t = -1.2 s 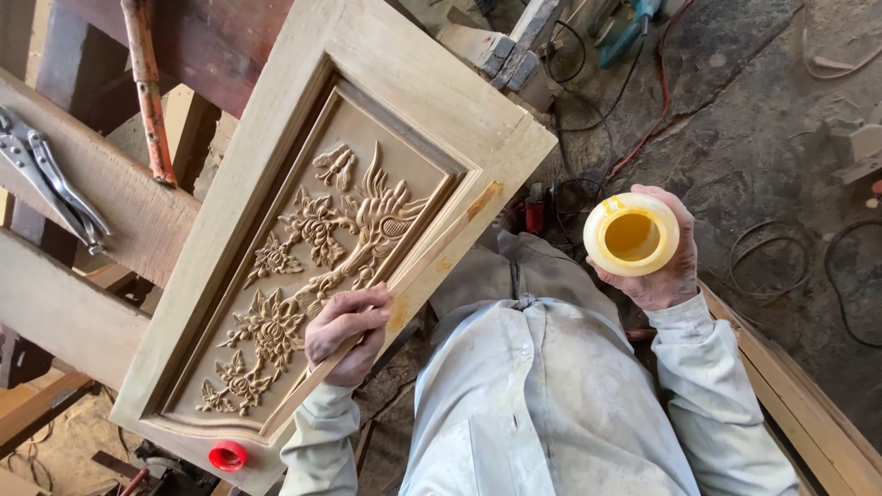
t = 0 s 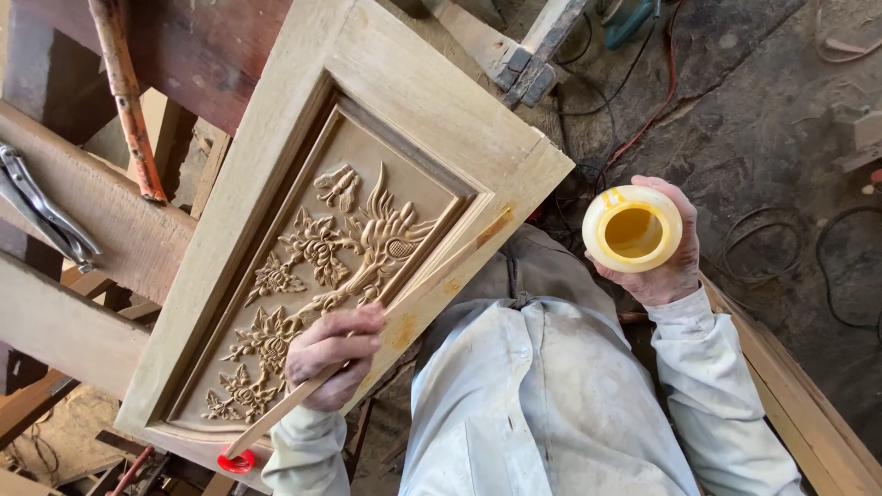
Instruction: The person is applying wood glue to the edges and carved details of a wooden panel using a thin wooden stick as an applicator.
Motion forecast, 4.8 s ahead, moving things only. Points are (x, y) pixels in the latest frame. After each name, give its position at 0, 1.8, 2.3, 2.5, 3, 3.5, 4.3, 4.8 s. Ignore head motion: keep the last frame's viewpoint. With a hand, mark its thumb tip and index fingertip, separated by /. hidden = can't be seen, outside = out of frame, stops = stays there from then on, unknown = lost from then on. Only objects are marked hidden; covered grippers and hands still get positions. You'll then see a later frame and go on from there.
plastic wood glue bottle: (633, 229) (660, 229) outside outside outside (832, 285) (613, 189) (679, 181)
thin wooden applicator stick: (369, 331) (636, 334) outside outside outside (710, 458) (536, 286) (365, 368)
left hand: (372, 352)/(376, 347) (642, 304)/(654, 299) outside outside (792, 495)/outside (756, 451)/(774, 444) (549, 285)/(556, 267) (398, 361)/(419, 341)
right hand: (591, 262)/(653, 191) (654, 242)/(698, 214) outside outside (858, 310)/outside (807, 303)/outside (587, 217)/(634, 144) (620, 211)/(724, 132)

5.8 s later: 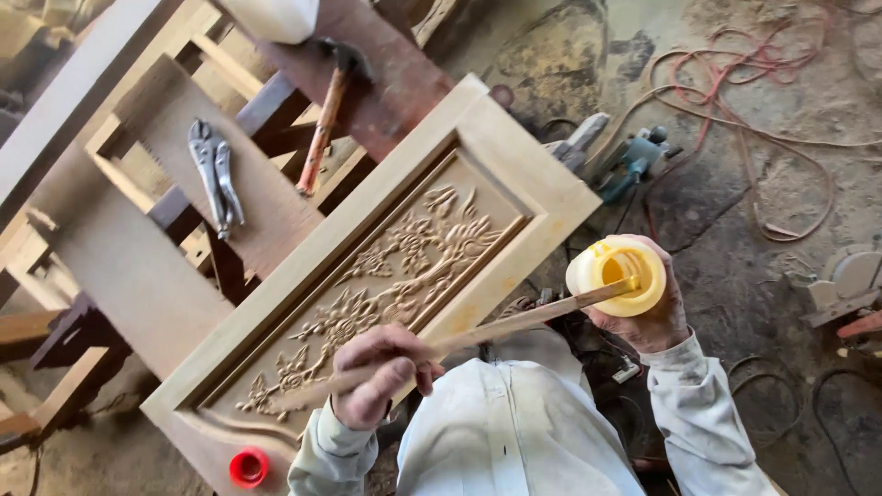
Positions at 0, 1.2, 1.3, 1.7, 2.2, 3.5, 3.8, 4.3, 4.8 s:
plastic wood glue bottle: (615, 276) (544, 152) (540, 138) (549, 118) stops
thin wooden applicator stick: (455, 343) (467, 247) (465, 233) (390, 227) (382, 219) (403, 208) (378, 219) (381, 219) (402, 206)
left hand: (408, 364)/(424, 349) (411, 269)/(424, 266) (404, 257)/(421, 253) (365, 250)/(378, 232) (369, 247)/(378, 214) (386, 237)/(398, 198) (360, 248)/(369, 216) (360, 249)/(371, 216) (376, 239)/(392, 197)
right hand: (588, 315)/(629, 245) (531, 192)/(544, 118) (525, 181)/(542, 106) (545, 149)/(551, 88) (535, 139)/(554, 90) (551, 121)/(557, 96) (547, 123)/(559, 97) stops

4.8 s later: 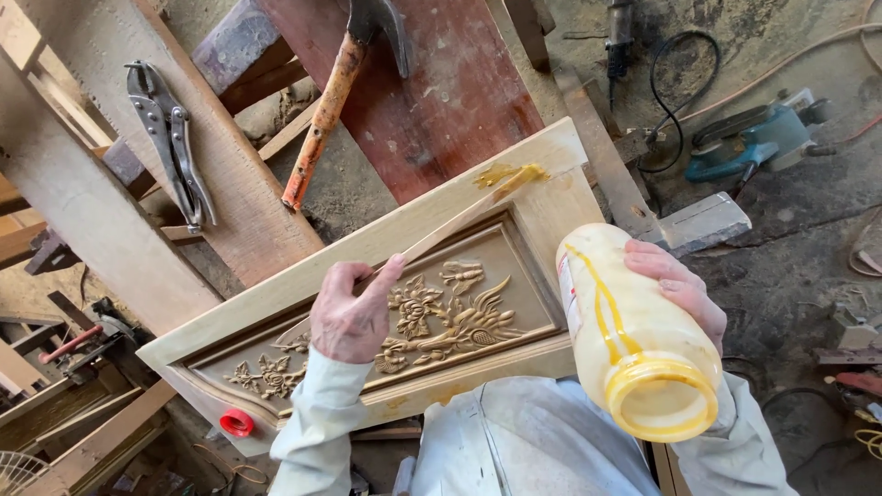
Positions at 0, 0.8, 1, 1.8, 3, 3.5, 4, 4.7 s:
plastic wood glue bottle: (637, 328) (659, 316) (633, 328) (570, 384) (547, 391) (524, 391) (527, 401) (539, 455)
thin wooden applicator stick: (407, 258) (431, 275) (380, 313) (294, 318) (286, 309) (270, 331) (263, 331) (248, 331)
left hand: (368, 287)/(392, 262) (397, 306)/(404, 289) (355, 344)/(350, 326) (287, 334)/(286, 316) (273, 328)/(271, 312) (260, 349)/(258, 332) (255, 344)/(254, 329) (241, 340)/(238, 327)
right hand: (612, 337)/(668, 298) (660, 262)/(652, 225) (624, 243)/(614, 201) (582, 331)/(593, 284) (543, 336)/(576, 268) (504, 353)/(540, 270) (505, 357)/(547, 265) (520, 424)/(569, 329)

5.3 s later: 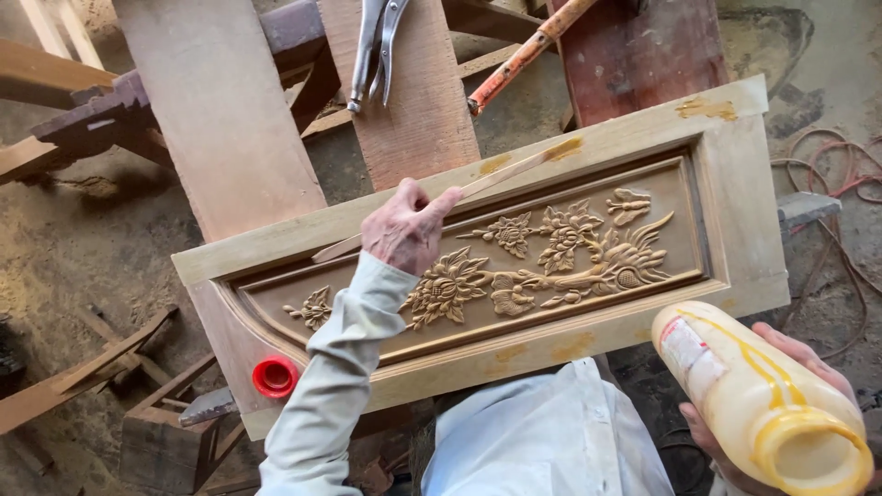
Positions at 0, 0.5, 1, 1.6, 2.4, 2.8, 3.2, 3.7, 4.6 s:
plastic wood glue bottle: (754, 397) (711, 392) (667, 387) (636, 376) (617, 359) (623, 359) (625, 357) (621, 353) (609, 340)
thin wooden applicator stick: (448, 198) (352, 225) (276, 281) (287, 282) (283, 288) (282, 289) (277, 290) (295, 276) (306, 270)
left hand: (435, 210)/(455, 189) (331, 246)/(334, 223) (269, 289)/(294, 267) (269, 297)/(296, 271) (265, 307)/(282, 285) (258, 307)/(278, 285) (252, 311)/(276, 287) (273, 293)/(294, 271) (285, 288)/(301, 266)

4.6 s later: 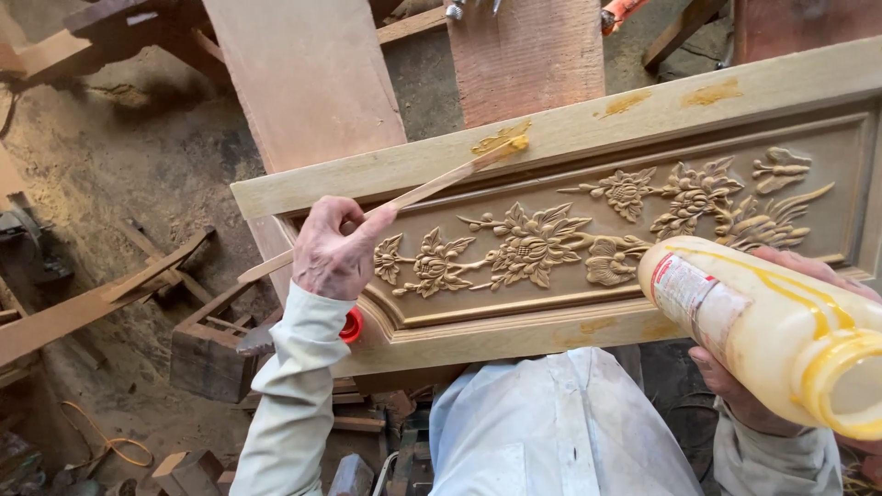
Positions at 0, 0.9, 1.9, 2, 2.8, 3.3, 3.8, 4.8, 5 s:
plastic wood glue bottle: (762, 331) (759, 329) (761, 318) (772, 318) (860, 344) outside outside hidden hidden
thin wooden applicator stick: (384, 209) (368, 214) (392, 197) (412, 183) (552, 143) (618, 134) (736, 84) (877, 103) (786, 134)
left hand: (358, 228)/(383, 206) (335, 234)/(364, 214) (371, 208)/(393, 189) (382, 199)/(417, 182) (522, 153)/(572, 136) (584, 148)/(636, 130) (684, 103)/(751, 82) (877, 106)/(799, 124) (720, 149)/(725, 168)
right hand: (701, 338)/(774, 254) (700, 336)/(764, 252) (729, 273)/(807, 155) (729, 274)/(815, 152) (790, 364)/outside outside outside unknown

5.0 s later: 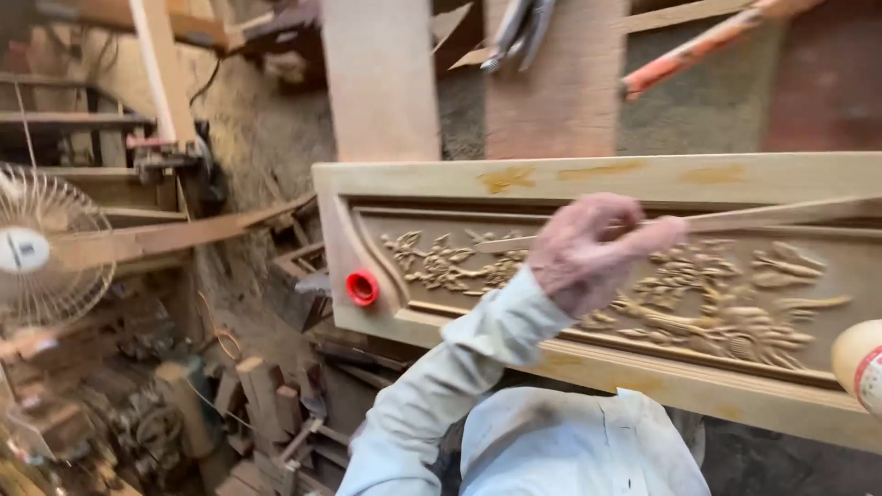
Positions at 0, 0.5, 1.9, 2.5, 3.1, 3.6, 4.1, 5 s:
plastic wood glue bottle: hidden (569, 373) (537, 338) (528, 329) (526, 328) (532, 341) (551, 366) (696, 380)
thin wooden applicator stick: (703, 223) (293, 266) (294, 218) (306, 215) (302, 210) (303, 213) (376, 200) (343, 170)
left hand: (644, 222)/(644, 241) (287, 281)/(284, 263) (286, 224)/(309, 208) (292, 220)/(322, 206) (295, 212)/(317, 201) (308, 214)/(324, 205) (375, 198)/(397, 195) (322, 191)/(314, 164)

